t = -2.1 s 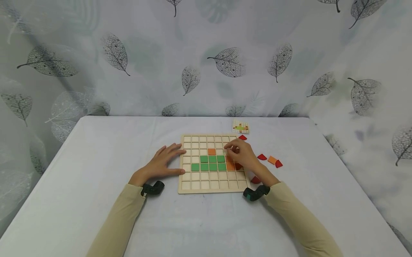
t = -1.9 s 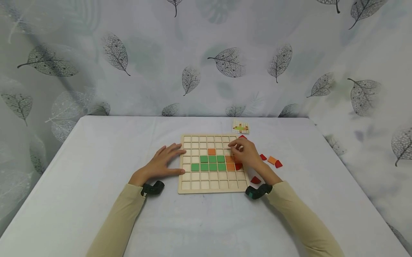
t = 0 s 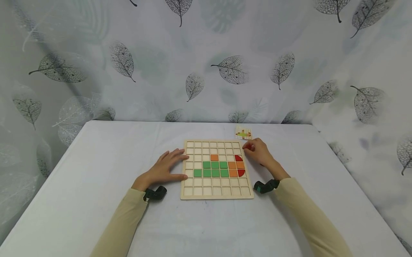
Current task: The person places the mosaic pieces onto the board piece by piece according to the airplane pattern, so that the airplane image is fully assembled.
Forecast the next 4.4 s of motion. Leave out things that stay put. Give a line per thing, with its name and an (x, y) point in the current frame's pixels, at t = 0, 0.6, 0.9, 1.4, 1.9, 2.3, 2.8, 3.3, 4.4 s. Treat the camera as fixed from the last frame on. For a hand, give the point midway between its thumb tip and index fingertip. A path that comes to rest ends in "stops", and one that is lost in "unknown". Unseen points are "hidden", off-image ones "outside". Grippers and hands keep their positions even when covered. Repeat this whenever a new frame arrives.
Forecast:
red quarter-circle tile: (248, 147) (248, 148) (247, 147) (239, 148) (227, 149) (220, 150) (215, 152) stops
right hand: (246, 149) (248, 148) (247, 148) (239, 149) (226, 150) (220, 151) (216, 153) stops

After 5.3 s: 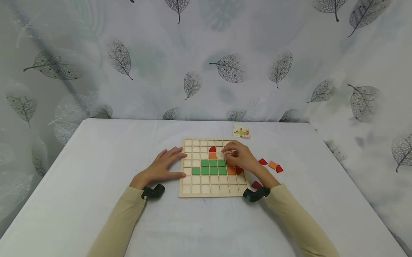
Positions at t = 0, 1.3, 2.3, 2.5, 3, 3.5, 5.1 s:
orange square tile: (273, 165) hidden (273, 164) (273, 164) (269, 166) (266, 167) (249, 173)
right hand: (226, 154) (254, 158) (271, 164) (273, 165) (271, 166) (268, 167) (249, 174)

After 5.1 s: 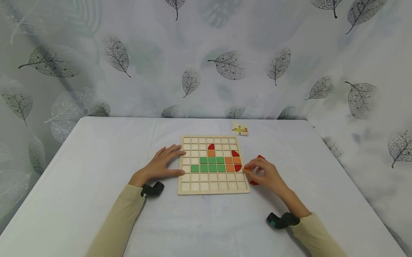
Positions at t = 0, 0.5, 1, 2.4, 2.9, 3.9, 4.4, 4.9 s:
orange square tile: (247, 170) (234, 174) (224, 176) (213, 176) stops
right hand: (247, 171) (236, 174) (224, 177) (216, 180) (217, 180) (236, 181) (247, 183) (253, 185)

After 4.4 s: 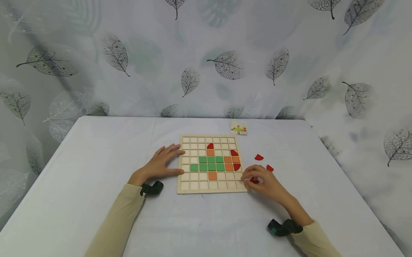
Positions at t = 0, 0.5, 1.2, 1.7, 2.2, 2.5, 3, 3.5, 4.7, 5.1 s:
red quarter-circle tile: (254, 181) (254, 181) (252, 179) (247, 179) (241, 181) (237, 184) (229, 187) (220, 188) (213, 184) (213, 184)
right hand: (246, 182) (252, 184) (253, 181) (248, 181) (242, 184) (238, 186) (230, 189) (221, 191) (215, 188) (216, 188)

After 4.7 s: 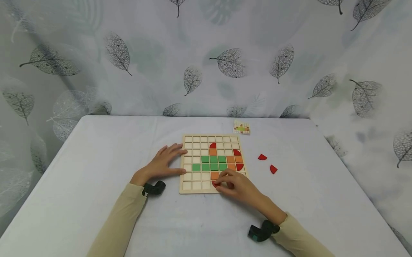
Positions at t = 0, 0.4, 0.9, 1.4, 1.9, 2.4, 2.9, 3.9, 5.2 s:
red quarter-circle tile: (263, 157) (263, 157) (263, 157) (263, 157) (263, 157) (261, 158) (260, 158) (258, 161) (240, 165)
right hand: (218, 188) (218, 189) (223, 183) (233, 176) (245, 171) (255, 165) (262, 162) (259, 162) (239, 167)

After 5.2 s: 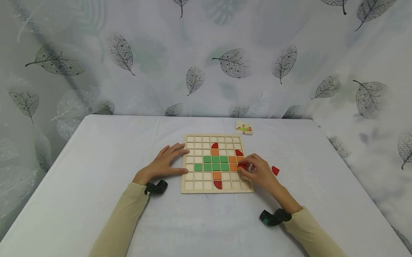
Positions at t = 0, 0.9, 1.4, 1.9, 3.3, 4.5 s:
red quarter-circle tile: (242, 166) (229, 167) (222, 168) (215, 168) (203, 160) (199, 160)
right hand: (241, 167) (227, 170) (220, 170) (213, 170) (202, 163) (200, 162)

